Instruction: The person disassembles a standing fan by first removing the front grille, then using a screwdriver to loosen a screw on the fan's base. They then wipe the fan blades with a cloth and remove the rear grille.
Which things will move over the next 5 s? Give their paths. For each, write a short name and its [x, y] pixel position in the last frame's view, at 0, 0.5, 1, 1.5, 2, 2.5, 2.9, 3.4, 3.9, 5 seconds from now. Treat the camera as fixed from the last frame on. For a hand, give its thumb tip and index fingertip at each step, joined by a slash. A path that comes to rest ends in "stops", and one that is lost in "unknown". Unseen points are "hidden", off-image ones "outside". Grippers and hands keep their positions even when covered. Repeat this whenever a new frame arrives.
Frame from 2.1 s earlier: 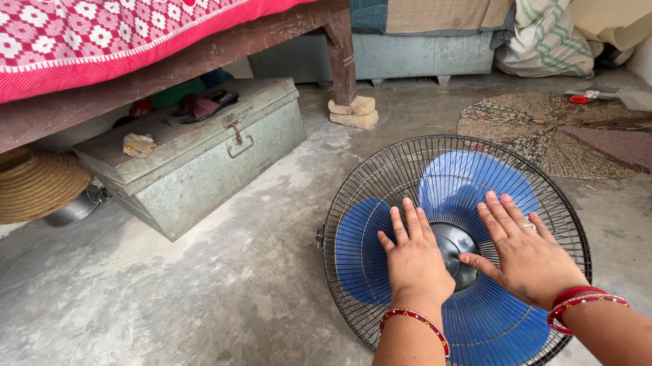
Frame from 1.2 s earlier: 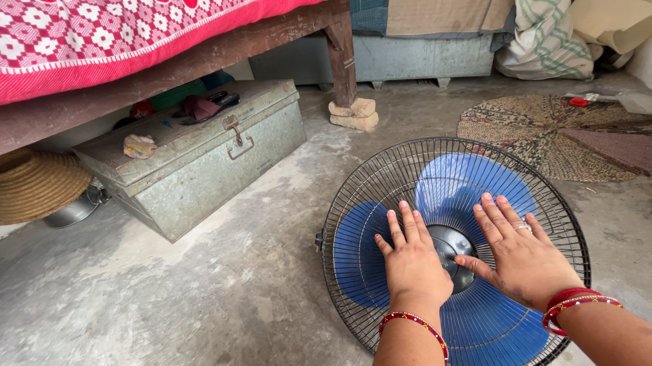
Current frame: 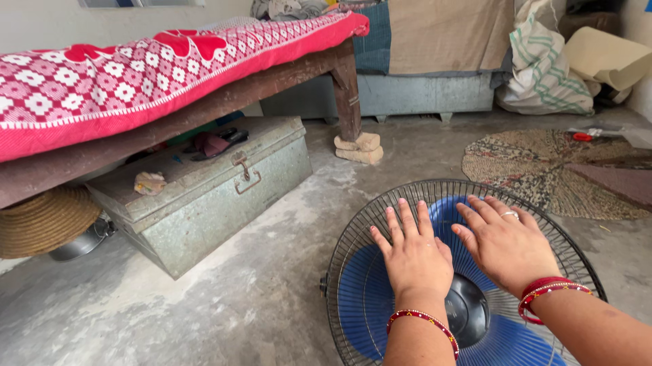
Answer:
black fan with blue blades and wire grille: [458, 300] [458, 291] [455, 290] [454, 290] [455, 291] [456, 290] [456, 292] [459, 294] [487, 298] [482, 294]
left hand: [437, 240]/[418, 201] [430, 230]/[404, 193] [434, 235]/[409, 199] [435, 240]/[410, 204] [439, 245]/[412, 210] [440, 244]/[415, 209] [444, 242]/[414, 210] [413, 239]/[386, 216] [392, 249]/[369, 227] [395, 238]/[360, 229]
right hand: [457, 231]/[465, 203] [446, 226]/[460, 188] [444, 231]/[459, 192] [447, 232]/[461, 193] [452, 237]/[465, 198] [451, 235]/[464, 196] [451, 236]/[465, 194] [451, 237]/[466, 197] [508, 231]/[532, 211] [502, 222]/[530, 203]

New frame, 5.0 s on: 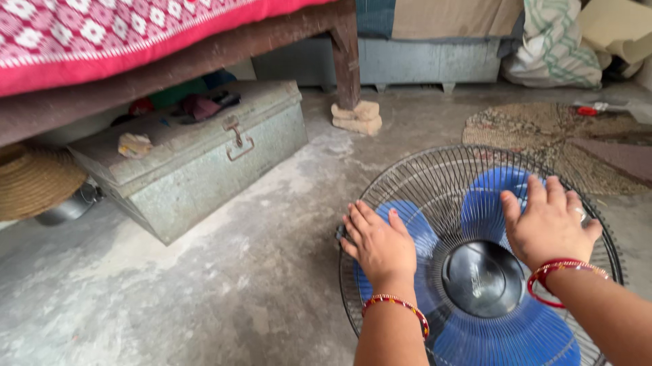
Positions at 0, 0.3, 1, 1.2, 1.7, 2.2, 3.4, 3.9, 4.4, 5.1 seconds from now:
black fan with blue blades and wire grille: [481, 269] [481, 274] [488, 283] [486, 284] [480, 267] [487, 245] [525, 253] [524, 254] [484, 256] [493, 263]
left hand: [392, 211]/[355, 201] [392, 201]/[359, 192] [391, 179]/[371, 196] [389, 181]/[369, 196] [373, 180]/[359, 193] [381, 164]/[363, 172] [383, 191]/[372, 198] [360, 178]/[376, 188] [369, 126]/[390, 152] [397, 136]/[391, 147]
right hand: [506, 195]/[536, 176] [527, 199]/[559, 182] [597, 199]/[606, 220] [591, 189]/[605, 218] [596, 168]/[608, 191] [632, 149]/[622, 172] [463, 141]/[485, 134] [504, 118]/[505, 119] [565, 117]/[546, 130] [458, 185]/[469, 138]

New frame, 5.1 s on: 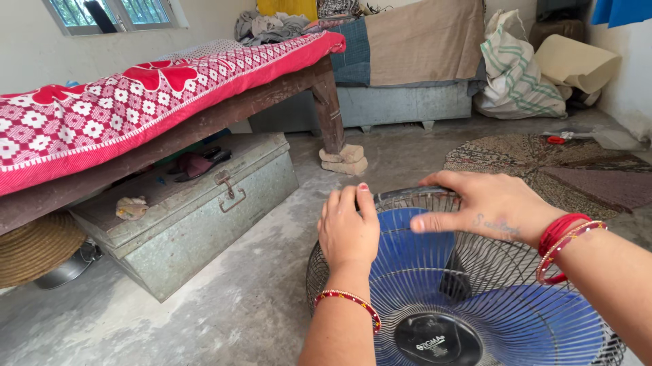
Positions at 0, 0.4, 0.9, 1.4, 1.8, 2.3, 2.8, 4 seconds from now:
black fan with blue blades and wire grille: [456, 300] [449, 301] [415, 286] [426, 291] [437, 297] [426, 290] [416, 299] [442, 277]
left hand: [363, 187]/[361, 195] [333, 185]/[352, 202] [328, 170]/[351, 189] [361, 173]/[374, 172] [357, 175]/[351, 165] [386, 185]/[341, 180] [367, 185]/[329, 182] [435, 174]/[409, 182]
right hand: [415, 230]/[426, 184] [419, 261]/[418, 192] [380, 258]/[396, 192] [395, 248]/[439, 194] [387, 247]/[429, 192] [361, 242]/[400, 194] [359, 246]/[384, 180] [439, 240]/[420, 176]

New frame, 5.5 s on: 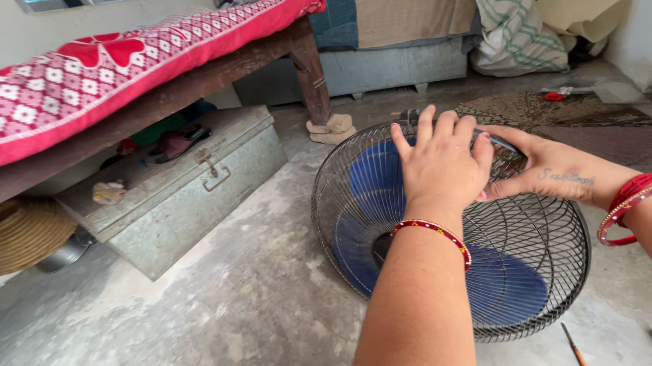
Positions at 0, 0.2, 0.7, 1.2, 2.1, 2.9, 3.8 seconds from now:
black fan with blue blades and wire grille: [450, 229] [476, 226] [491, 218] [496, 225] [496, 215] [496, 226] [496, 226]
left hand: [483, 138]/[467, 119] [520, 139]/[503, 110] [546, 143]/[542, 118] [548, 149]/[541, 128] [575, 241]/[565, 195] [645, 310]/[651, 272] outside
right hand: [479, 196]/[487, 129] [510, 176]/[519, 121] [550, 160]/[558, 128] [548, 157]/[565, 132] [576, 195]/[592, 160] outside outside

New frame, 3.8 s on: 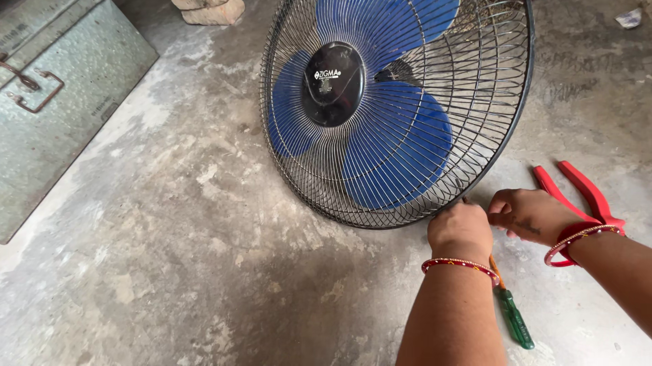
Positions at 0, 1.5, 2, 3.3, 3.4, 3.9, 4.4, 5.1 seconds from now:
black fan with blue blades and wire grille: [392, 83] [392, 83] [392, 83] [392, 97] [392, 98] [392, 91] [330, 87] [313, 117]
orange screwdriver with green handle: [499, 283] outside hidden outside outside outside hidden hidden
left hand: [476, 227]/[473, 225] [603, 123]/[590, 101] outside [388, 9]/outside [391, 9]/outside [412, 16]/outside outside outside
right hand: [489, 219]/[496, 220] [591, 53]/[603, 58] outside outside outside outside outside [328, 39]/outside

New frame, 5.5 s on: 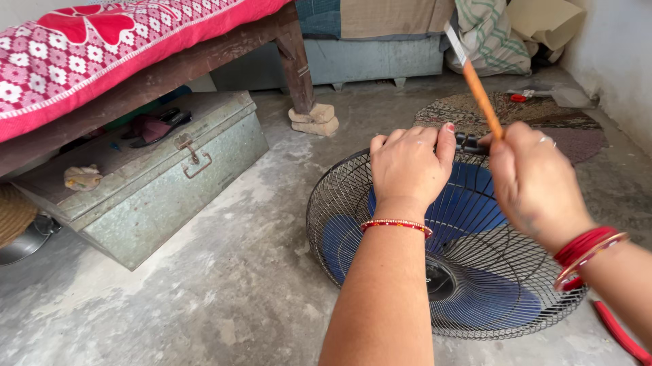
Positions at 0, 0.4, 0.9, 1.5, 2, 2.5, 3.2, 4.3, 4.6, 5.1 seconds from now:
black fan with blue blades and wire grille: [444, 242] [439, 249] [428, 249] [422, 257] [420, 257] [408, 255] [407, 252] [384, 247] [382, 255] [374, 246]
orange screwdriver with green handle: [497, 134] [463, 141] [449, 146] [422, 157] [440, 160] [435, 190] [428, 185] [458, 126] [473, 139] [469, 154]
left hand: [447, 126]/[435, 147] [424, 155]/[424, 155] [378, 154]/[386, 154] [377, 143]/[372, 145] [364, 141]/[375, 147] [314, 144]/[330, 152] [318, 146]/[333, 153] [339, 168]/[341, 165] [344, 174]/[348, 173] [346, 158]/[352, 159]
right hand: [493, 141]/[494, 139] [470, 150]/[464, 132] [468, 162]/[456, 142] [437, 168]/[437, 140] [455, 178]/[453, 159] [462, 210]/[451, 191] [462, 208]/[452, 186] [491, 129]/[469, 118] [501, 143]/[478, 132] [504, 162]/[480, 148]

